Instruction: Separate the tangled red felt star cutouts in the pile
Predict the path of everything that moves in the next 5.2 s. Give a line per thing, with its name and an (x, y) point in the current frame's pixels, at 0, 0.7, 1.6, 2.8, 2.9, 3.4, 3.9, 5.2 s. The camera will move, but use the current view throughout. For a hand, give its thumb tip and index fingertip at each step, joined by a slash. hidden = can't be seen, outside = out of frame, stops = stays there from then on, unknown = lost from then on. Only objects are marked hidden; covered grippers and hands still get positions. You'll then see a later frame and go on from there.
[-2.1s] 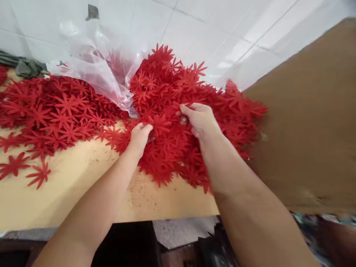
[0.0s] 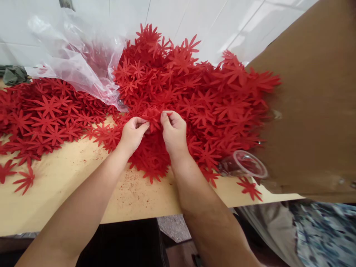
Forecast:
stack of red felt star cutouts: (155, 119) (154, 117) (152, 117) (157, 114) (161, 114) (166, 112) (156, 113) (163, 112)
right hand: (162, 111)/(159, 117) (155, 116)/(157, 122) (147, 124)/(148, 120) (149, 119)/(149, 119) (151, 118)/(151, 118) (165, 110)/(160, 113) (156, 114)/(153, 123) (166, 111)/(166, 121)

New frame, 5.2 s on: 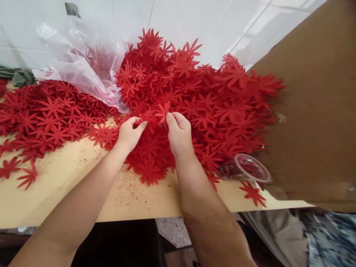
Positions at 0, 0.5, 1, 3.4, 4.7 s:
red felt star cutout: (148, 120) (147, 120) (145, 119) (113, 101) hidden
left hand: (147, 121)/(143, 127) (144, 119)/(143, 122) (141, 121)/(141, 119) (118, 108)/(111, 95) (54, 89)/(48, 77)
right hand: (166, 112)/(166, 122) (163, 114)/(166, 118) (165, 112)/(166, 122) (174, 117)/(174, 109) (170, 119)/(168, 116)

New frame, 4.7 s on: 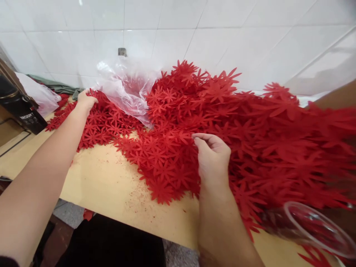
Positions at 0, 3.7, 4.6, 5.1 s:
stack of red felt star cutouts: (182, 137) hidden hidden (207, 148)
left hand: (99, 102)/(98, 93) (233, 118)/(212, 105) (270, 131)/(244, 154) (200, 133)/(220, 129)
right hand: (195, 139)/(193, 136) (250, 131)/(225, 105) unknown

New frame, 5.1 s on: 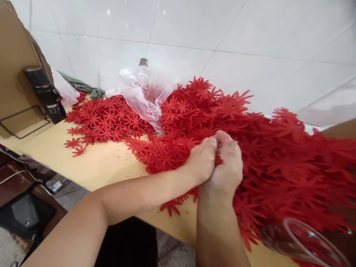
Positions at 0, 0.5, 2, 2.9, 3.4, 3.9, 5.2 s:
stack of red felt star cutouts: (218, 154) hidden hidden hidden hidden hidden (166, 149)
left hand: (213, 140)/(232, 139) (169, 139)/(197, 129) unknown
right hand: (232, 139)/(219, 133) (185, 152)/(173, 130) (175, 145)/(168, 127) (155, 158)/(161, 129) (161, 153)/(166, 129) (164, 149)/(173, 128) unknown

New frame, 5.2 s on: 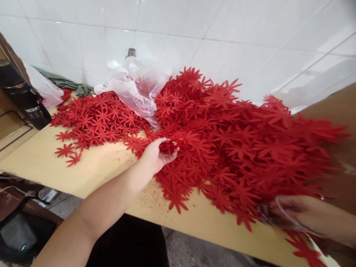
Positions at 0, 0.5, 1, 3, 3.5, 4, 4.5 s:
stack of red felt star cutouts: (169, 147) (172, 150) (160, 143) (175, 133) (164, 124) (167, 133) (160, 129)
left hand: (167, 141)/(170, 141) (166, 143)/(172, 144) (155, 137)/(162, 136) unknown

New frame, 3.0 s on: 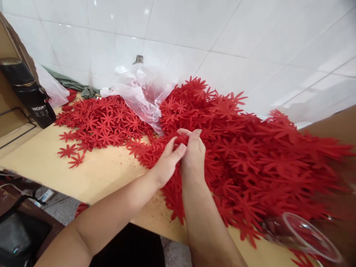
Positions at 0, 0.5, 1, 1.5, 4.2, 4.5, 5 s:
stack of red felt star cutouts: (181, 140) (170, 131) (173, 139) (165, 135) (171, 142) (169, 138) (175, 141)
right hand: (201, 128)/(178, 131) (172, 136)/(176, 131) (176, 140)/(178, 138) (166, 139)/(172, 135) (168, 145)/(168, 141) (168, 141)/(169, 140) (173, 143)/(173, 138)

